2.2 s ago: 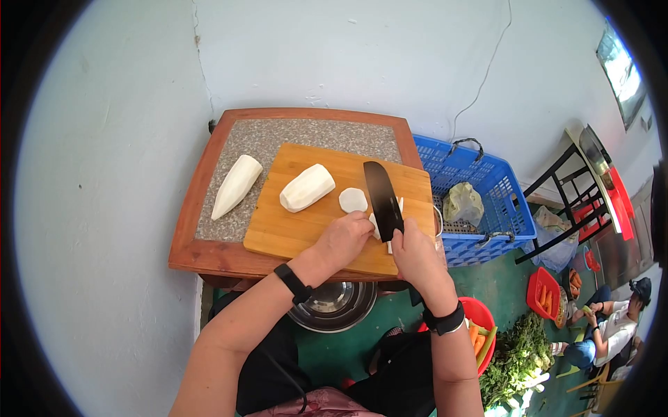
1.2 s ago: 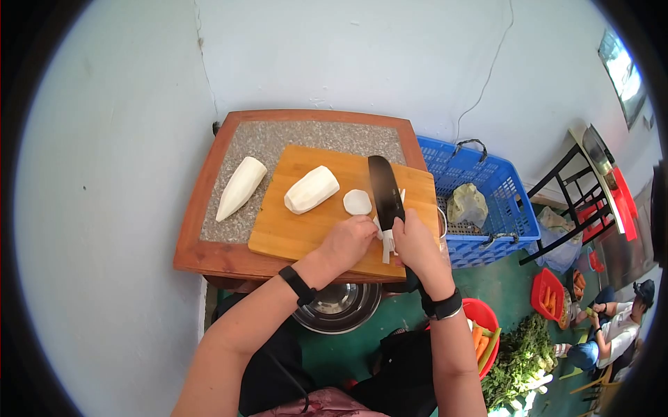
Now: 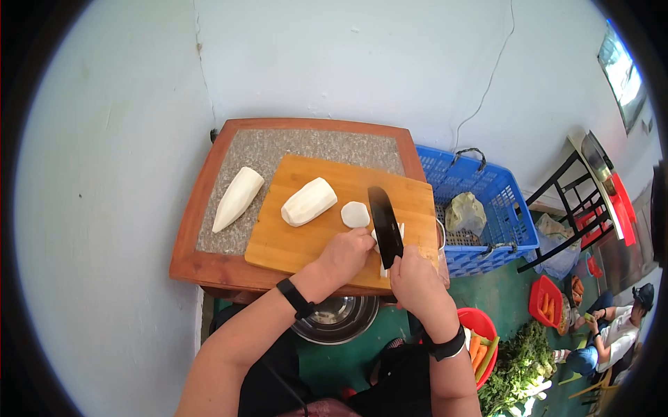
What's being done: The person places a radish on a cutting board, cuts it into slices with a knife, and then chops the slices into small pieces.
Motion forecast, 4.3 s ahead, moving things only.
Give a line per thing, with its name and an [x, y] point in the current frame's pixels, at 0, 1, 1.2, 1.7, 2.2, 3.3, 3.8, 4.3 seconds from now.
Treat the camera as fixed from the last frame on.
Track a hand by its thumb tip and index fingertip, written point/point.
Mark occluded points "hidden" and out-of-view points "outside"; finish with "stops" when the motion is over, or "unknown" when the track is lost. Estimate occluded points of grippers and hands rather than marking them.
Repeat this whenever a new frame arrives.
black kitchen knife: [389, 242] [387, 238] [387, 233] [407, 228] [401, 225] [395, 226] [405, 225] [399, 233]
bunch of white radish strips: [381, 244] [380, 244] [379, 242] [389, 253] [392, 250] [373, 229] [370, 226] [367, 228]
left hand: [369, 247]/[370, 245] [372, 252]/[374, 251] [371, 251]/[373, 250] [376, 250]/[378, 248] [364, 207]/[388, 219] [332, 195]/[383, 205] [338, 192]/[378, 205] [341, 193]/[376, 206]
right hand: [395, 260]/[404, 263] [392, 259]/[401, 261] [392, 248]/[400, 256] [415, 233]/[409, 243] [415, 229]/[406, 245] [413, 233]/[403, 248] [420, 235]/[408, 245] [415, 241]/[404, 252]

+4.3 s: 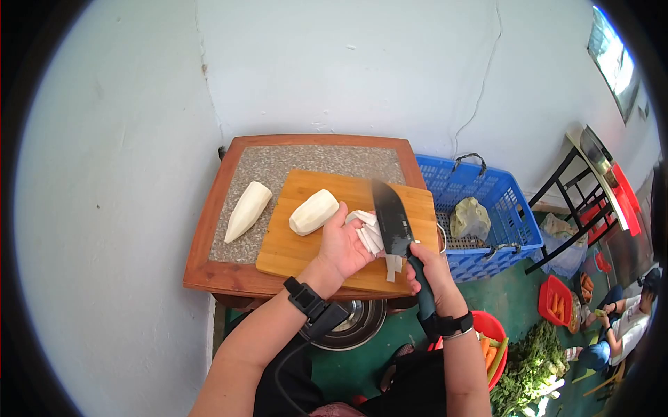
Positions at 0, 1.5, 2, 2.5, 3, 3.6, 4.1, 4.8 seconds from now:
black kitchen knife: [400, 237] [427, 263] [438, 259] [432, 254] [429, 256] [438, 252] stops
bunch of white radish strips: [369, 234] [387, 246] [391, 244] [392, 246] [388, 243] [395, 246] [396, 244] [390, 247]
left hand: [344, 202]/[377, 213] [381, 260]/[383, 225] [403, 258]/[389, 221] [391, 272]/[381, 232] [381, 256]/[378, 231] [402, 242]/[392, 231] [404, 245]/[402, 233] [388, 236]/[381, 225]
right hand: [415, 244]/[405, 255] [434, 274]/[437, 276] [446, 268]/[446, 276] [440, 265]/[444, 268] [437, 268]/[441, 272] [446, 263]/[449, 272] stops

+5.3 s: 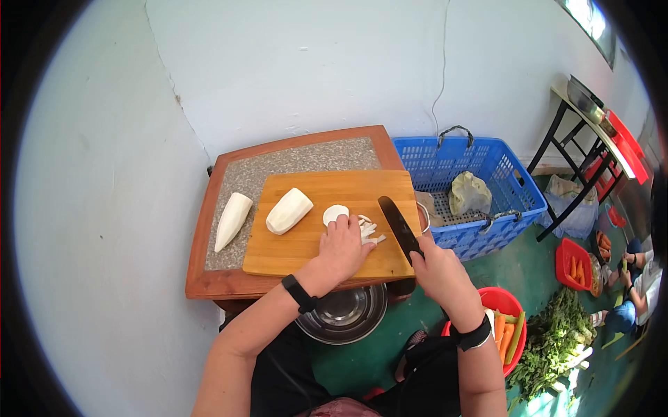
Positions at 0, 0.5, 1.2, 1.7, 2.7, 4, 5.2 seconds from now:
black kitchen knife: [405, 239] [395, 239] [388, 237] [384, 235] [379, 227] [377, 235] [374, 230]
left hand: [369, 245]/[355, 222] [371, 242]/[359, 207] [370, 244]/[364, 225] [366, 240]/[364, 226] stops
right hand: [415, 254]/[422, 252] [406, 254]/[414, 253] [400, 254]/[406, 254] [396, 252]/[402, 249] [390, 243]/[399, 249] [387, 250]/[397, 256] [385, 242]/[395, 249]

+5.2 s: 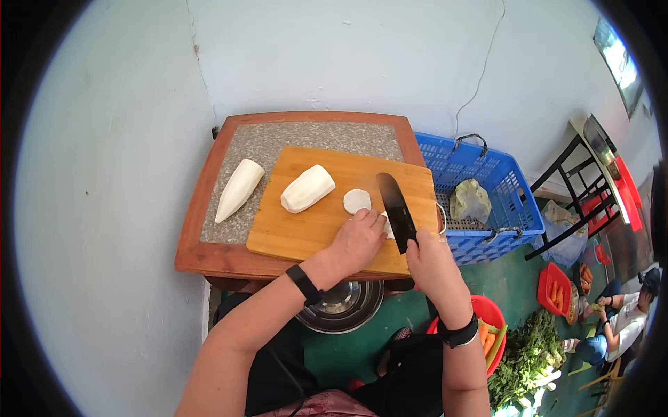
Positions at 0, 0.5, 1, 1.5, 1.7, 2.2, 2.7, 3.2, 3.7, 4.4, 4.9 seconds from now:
right hand: [412, 240]/[419, 249] [403, 245]/[408, 251] [410, 245]/[416, 252] [412, 249]/[419, 257] [414, 252]/[421, 259] [406, 246]/[411, 252] [414, 244]/[421, 254] [412, 252]/[418, 261] [398, 241]/[403, 247] [404, 237]/[409, 246] [399, 241]/[405, 251]

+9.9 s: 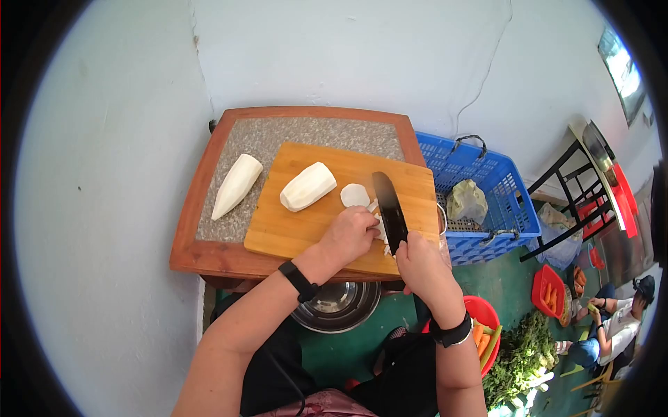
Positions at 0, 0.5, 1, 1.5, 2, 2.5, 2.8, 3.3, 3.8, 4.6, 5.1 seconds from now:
right hand: [403, 243]/[408, 255] [404, 227]/[407, 238] [407, 237]/[410, 249] [403, 240]/[407, 253] [396, 229]/[399, 239] [401, 234]/[408, 247] [397, 240]/[402, 251] [398, 241]/[404, 251] [398, 241]/[404, 252] [397, 233]/[404, 247] [390, 238]/[396, 248]

